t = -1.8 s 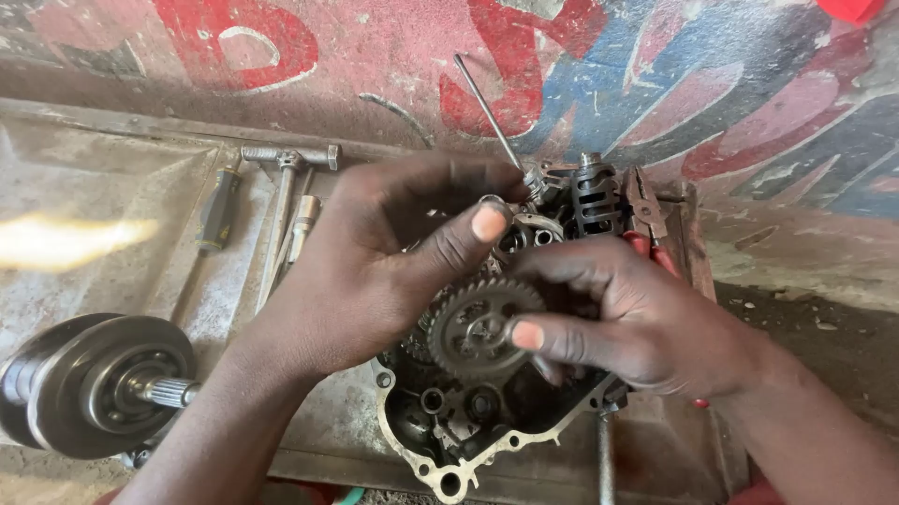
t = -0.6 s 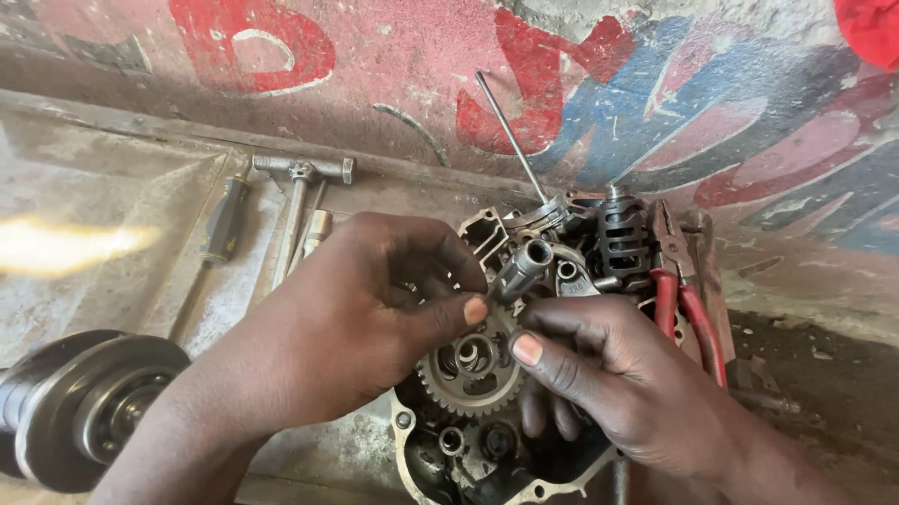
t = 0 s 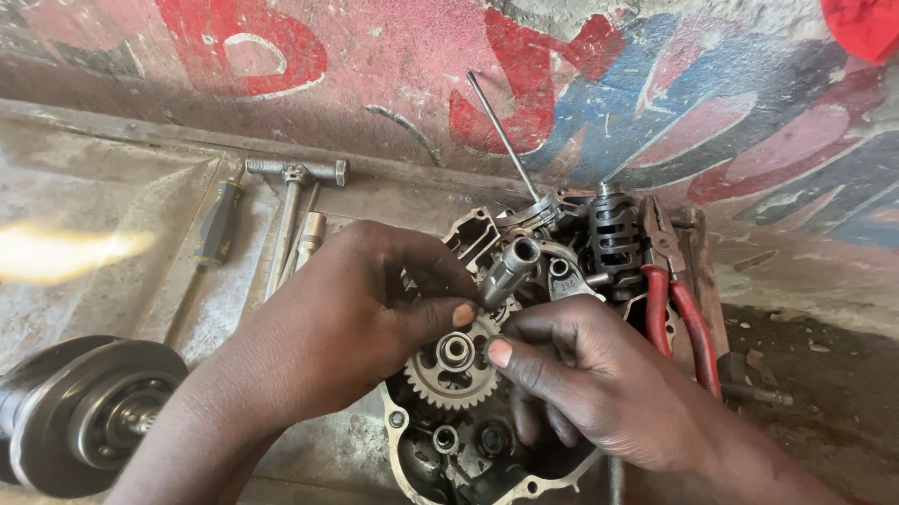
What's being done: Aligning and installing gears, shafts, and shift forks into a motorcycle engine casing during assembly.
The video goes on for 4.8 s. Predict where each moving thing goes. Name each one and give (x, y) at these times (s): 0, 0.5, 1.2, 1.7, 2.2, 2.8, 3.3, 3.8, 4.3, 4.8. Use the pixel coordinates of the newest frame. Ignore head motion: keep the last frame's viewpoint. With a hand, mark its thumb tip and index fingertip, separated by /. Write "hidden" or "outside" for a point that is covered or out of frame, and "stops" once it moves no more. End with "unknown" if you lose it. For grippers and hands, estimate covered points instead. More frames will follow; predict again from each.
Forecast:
left hand: (470, 313)/(481, 314) (455, 319)/(457, 321) (458, 314)/(448, 332) (468, 319)/(453, 269) (462, 205)/(465, 210) (533, 267)/(569, 260) (555, 267)/(547, 248) (549, 267)/(548, 279) (560, 280)/(566, 245) (548, 285)/(561, 257)
right hand: (484, 349)/(512, 400) (495, 330)/(518, 382) (476, 408)/(494, 365) (458, 415)/(497, 357) (453, 412)/(482, 326) (541, 299)/(529, 236) (602, 244)/(593, 205) (583, 264)/(574, 230) (599, 309)/(549, 290) (544, 291)/(544, 250)

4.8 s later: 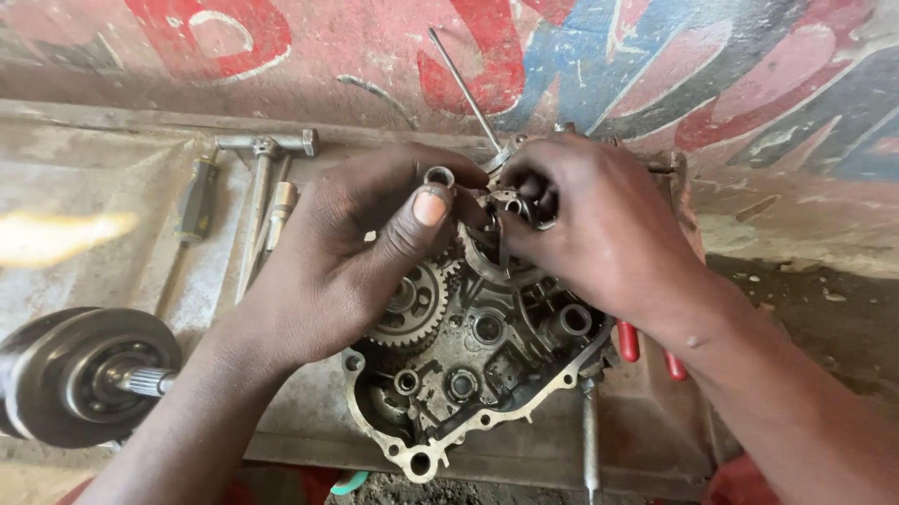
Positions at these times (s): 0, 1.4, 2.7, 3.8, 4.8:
silver shift fork: (511, 233) hidden (478, 291) (495, 268) (449, 333)
left hand: (442, 198)/(486, 185) (444, 210)/(449, 256) (447, 211)/(448, 254) (451, 217)/(449, 255) (443, 218)/(425, 261)
right hand: (502, 235)/(500, 194) (474, 283)/(474, 283) (472, 318)/(440, 279) (507, 281)/(482, 265) (454, 322)/(460, 308)

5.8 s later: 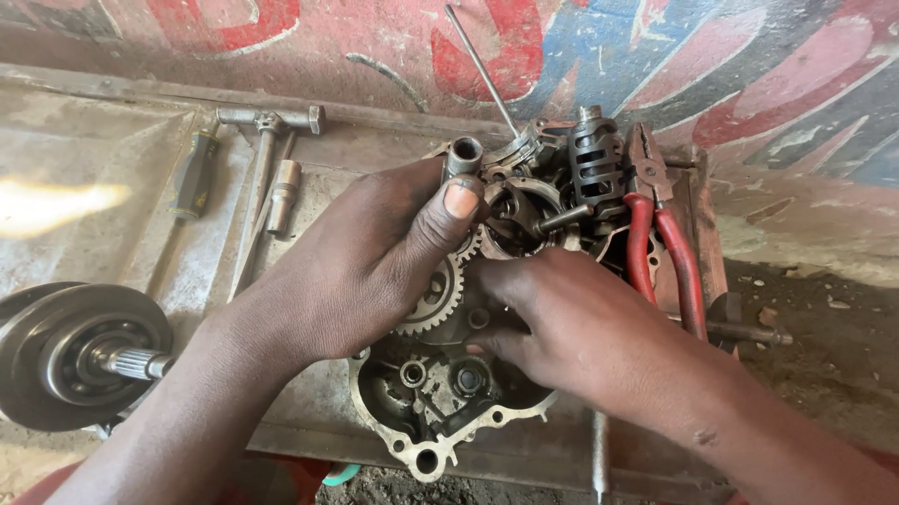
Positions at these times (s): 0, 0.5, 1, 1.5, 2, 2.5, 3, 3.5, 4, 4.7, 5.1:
silver shift fork: (461, 324) (463, 321) (447, 334) (456, 328) (459, 328) (458, 326) (455, 330) (448, 340) (466, 329) stops
left hand: (473, 193)/(451, 239) (474, 193)/(458, 240) (475, 195)/(459, 236) (472, 187)/(489, 232) (480, 195)/(464, 244) (484, 192)/(487, 233) (485, 201)/(469, 243) (486, 202)/(472, 242) (481, 199)/(484, 233) (483, 200)/(485, 232) (482, 193)/(477, 240)
right hand: (476, 352)/(500, 320) (473, 351)/(469, 337) (447, 357)/(447, 346) (501, 360)/(512, 244) (484, 361)/(487, 239) (484, 347)/(494, 301) (469, 362)/(483, 307) (451, 360)/(452, 341) (492, 350)/(497, 355) (478, 345)/(488, 317) (449, 352)/(489, 324)

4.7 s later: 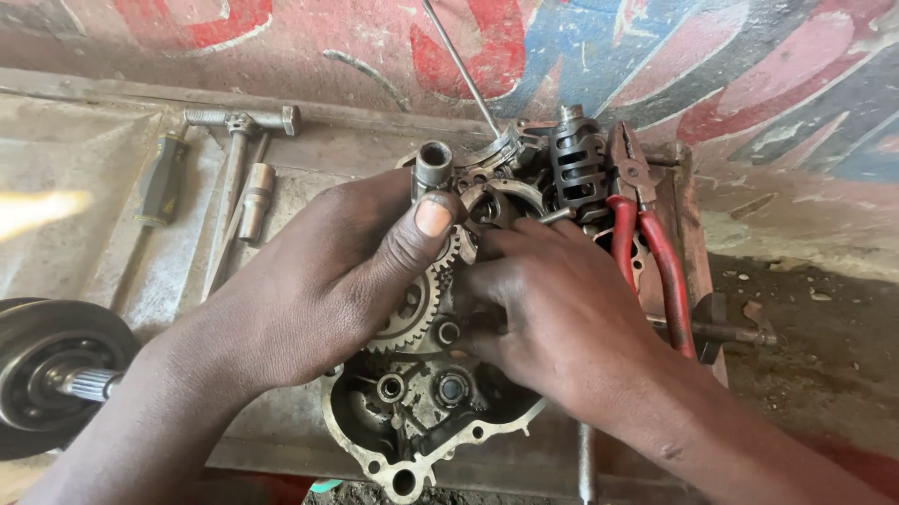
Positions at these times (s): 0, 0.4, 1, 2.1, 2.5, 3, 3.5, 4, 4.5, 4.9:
silver shift fork: (438, 337) (441, 336) (438, 342) (437, 340) (436, 347) (506, 274) (489, 197) (492, 184) (339, 103) (351, 108)
left hand: (450, 212)/(459, 242) (448, 205)/(449, 251) (460, 218)/(459, 216) (450, 164)/(457, 209) (460, 169)/(463, 217) (460, 179)/(479, 179) (471, 201)/(472, 177) (473, 190)/(465, 161) (321, 99)/(322, 79) (334, 106)/(338, 97)
right hand: (459, 354)/(467, 325) (428, 362)/(469, 332) (427, 377)/(464, 352) (433, 368)/(466, 336) (446, 375)/(447, 353) (527, 299)/(515, 278) (480, 251)/(500, 170) (499, 268)/(506, 215) (515, 255)/(487, 227) (520, 246)/(494, 233)

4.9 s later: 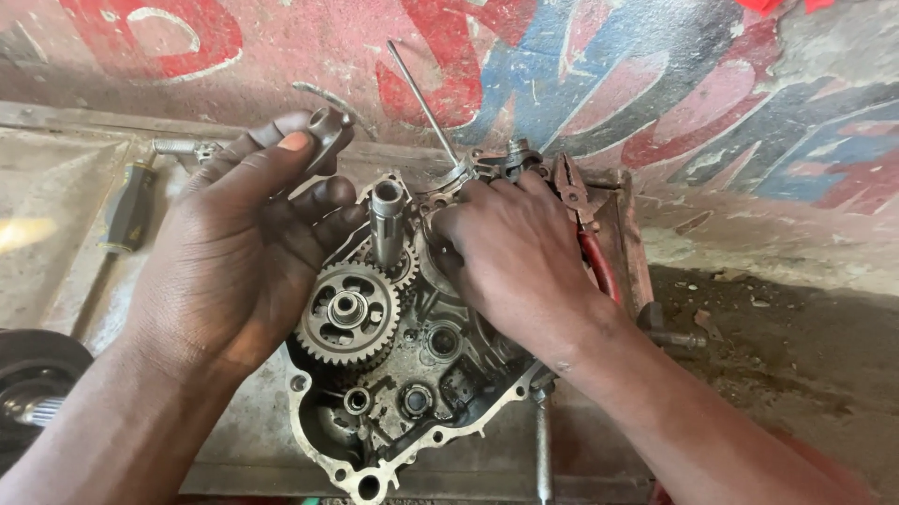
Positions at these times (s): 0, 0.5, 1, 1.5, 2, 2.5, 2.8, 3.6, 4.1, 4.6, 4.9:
silver shift fork: (320, 144) (323, 138) (291, 168) (331, 292) (359, 379) (357, 357) (362, 361) (326, 332) (316, 313) (309, 313) (303, 311)
steel rod with shift fork: hidden hidden (458, 224) (454, 221) (473, 241) (405, 248) (396, 247) (336, 246) (328, 243) (317, 239) (318, 234)
dark steel shift fork: hidden hidden (473, 236) (485, 226) (527, 244) (447, 272) (445, 280) (407, 297) (391, 303) stops
left hand: (305, 143)/(308, 135) (303, 140)/(306, 120) (253, 100)/(268, 127) (384, 138)/(395, 238) (442, 218)/(464, 194) (318, 142)/(377, 233) (304, 135)/(377, 238) (224, 114)/(326, 223) (227, 114)/(311, 210) (222, 107)/(308, 204) (221, 107)/(309, 203)
right hand: (481, 263)/(456, 251) (466, 273)/(447, 236) (487, 206)/(486, 194) (516, 192)/(512, 167) (570, 193)/(544, 154) (496, 236)/(481, 208) (498, 252)/(486, 238) (456, 270)/(437, 266) (436, 281)/(421, 277) (434, 279)/(418, 278) (429, 280)/(402, 274)

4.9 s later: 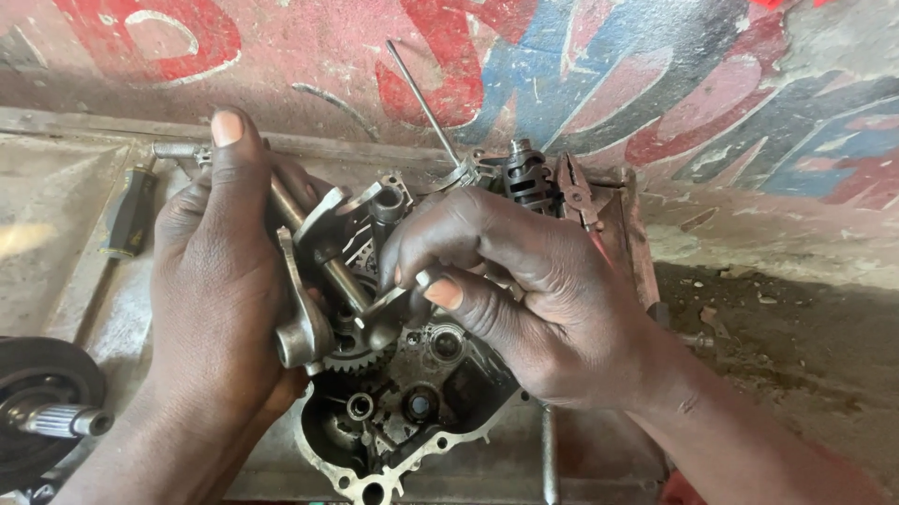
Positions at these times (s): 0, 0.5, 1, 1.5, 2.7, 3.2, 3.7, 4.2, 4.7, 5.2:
silver shift fork: (303, 317) (221, 258) (247, 271) (255, 274) (262, 274) stops
steel rod with shift fork: (319, 238) (235, 191) (268, 207) (274, 213) (281, 215) (282, 218) stops
dark steel shift fork: (389, 307) (396, 334) (459, 331) (433, 338) (393, 362) (408, 355) (394, 367) (398, 356) stops
left hand: (219, 111)/(309, 207) (161, 102)/(241, 170) (167, 107)/(236, 170) (176, 108)/(246, 167) (194, 114)/(262, 165) (190, 114)/(258, 177) (198, 116)/(263, 170) (193, 116)/(254, 165) (193, 119)/(257, 178) (186, 116)/(259, 174)
right hand: (432, 288)/(404, 281) (436, 292)/(411, 298) (445, 322)/(407, 321) (446, 364)/(446, 350) (419, 388)/(430, 367) (406, 383)/(439, 362) (417, 368)/(422, 360) (407, 366)/(436, 345) (381, 241)/(358, 197) (349, 237)/(358, 208)

